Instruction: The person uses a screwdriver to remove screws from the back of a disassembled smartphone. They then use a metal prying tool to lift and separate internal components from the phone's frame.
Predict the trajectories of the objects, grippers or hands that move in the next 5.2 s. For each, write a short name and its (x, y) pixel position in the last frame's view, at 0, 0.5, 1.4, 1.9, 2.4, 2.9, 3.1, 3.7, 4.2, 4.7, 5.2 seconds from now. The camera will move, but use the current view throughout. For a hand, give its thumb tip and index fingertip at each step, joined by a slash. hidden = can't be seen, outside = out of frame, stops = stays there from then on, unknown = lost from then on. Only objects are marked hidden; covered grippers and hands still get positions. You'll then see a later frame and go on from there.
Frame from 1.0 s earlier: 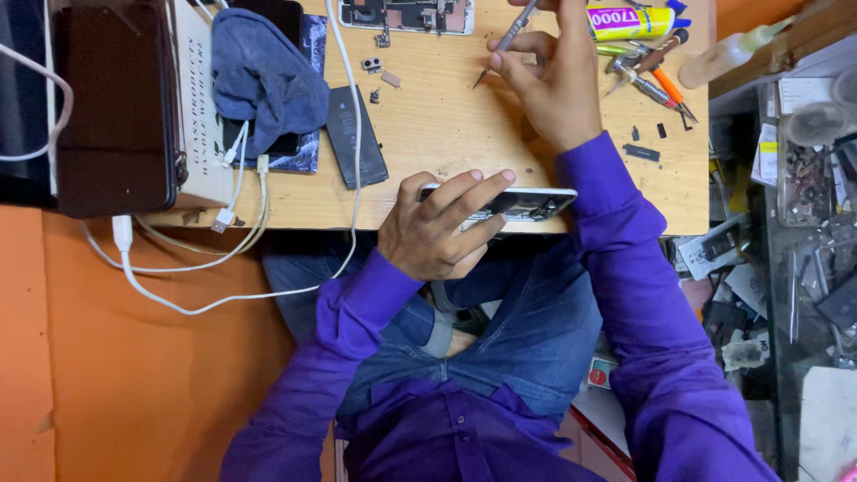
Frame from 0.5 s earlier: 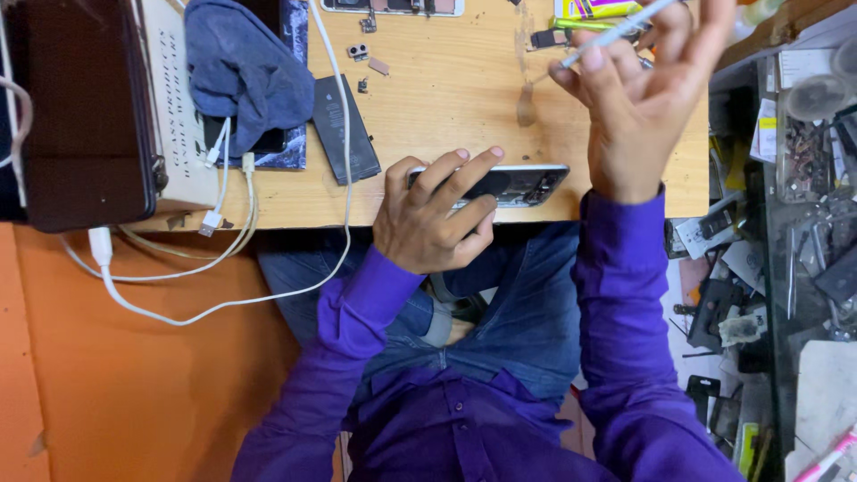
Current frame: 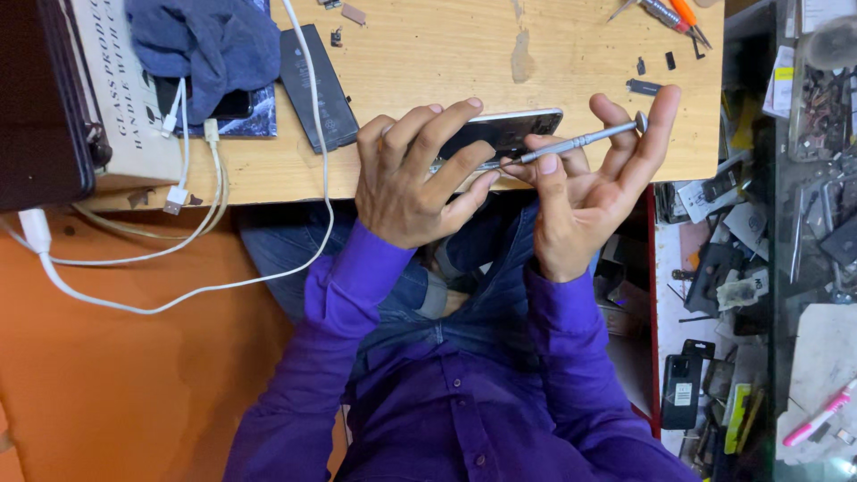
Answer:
white smartphone frame: (482, 138) (486, 140) (481, 143) (479, 143) (474, 146) (483, 159) (481, 159) (480, 158) (484, 149) (476, 143) (485, 144)
silver precision screwdriver: (573, 143) (569, 143) (584, 149) (558, 147) (526, 132) (527, 127) (530, 130) (543, 143) (553, 140) (563, 137) (573, 134)
left hand: (484, 174)/(481, 153) (484, 171)/(479, 159) (468, 176)/(483, 157) (461, 177)/(487, 152) (454, 172)/(480, 153) (456, 175)/(467, 152) (456, 172)/(476, 133) (454, 160)/(480, 130) (459, 151)/(480, 117) stops
right hand: (542, 152)/(674, 100) (534, 153)/(665, 116) (544, 156)/(669, 136) (524, 158)/(618, 132) (530, 133)/(553, 103) (507, 128)/(532, 94) (514, 136)/(539, 110) (514, 127)/(553, 102) (526, 134)/(545, 118) (526, 126)/(554, 113) (557, 129)/(597, 113)

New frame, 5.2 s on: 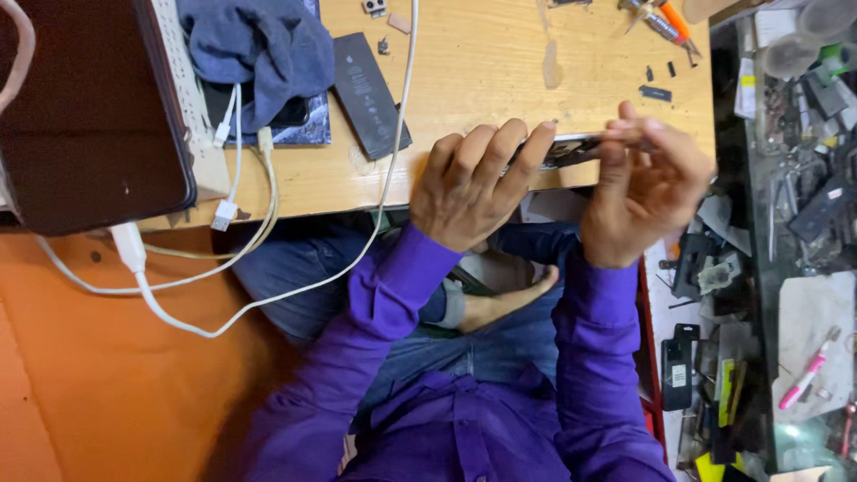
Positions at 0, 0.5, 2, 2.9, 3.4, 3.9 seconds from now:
white smartphone frame: (541, 154) (550, 159) (585, 123) (563, 119) (562, 125) (578, 129)
silver precision screwdriver: (632, 143) (676, 133) (670, 127) (663, 109) (600, 50) (659, 98)
left hand: (511, 162)/(544, 127) (529, 169)/(563, 125) (553, 153)/(586, 55) (549, 163)/(544, 74) (579, 213)/(527, 135) (554, 250)/(540, 200)
right hand: (612, 139)/(660, 125) (682, 132)/(698, 107) (637, 115)/(640, 89) (633, 97)/(636, 64) (595, 51)/(583, 37) (630, 88)/(629, 65)

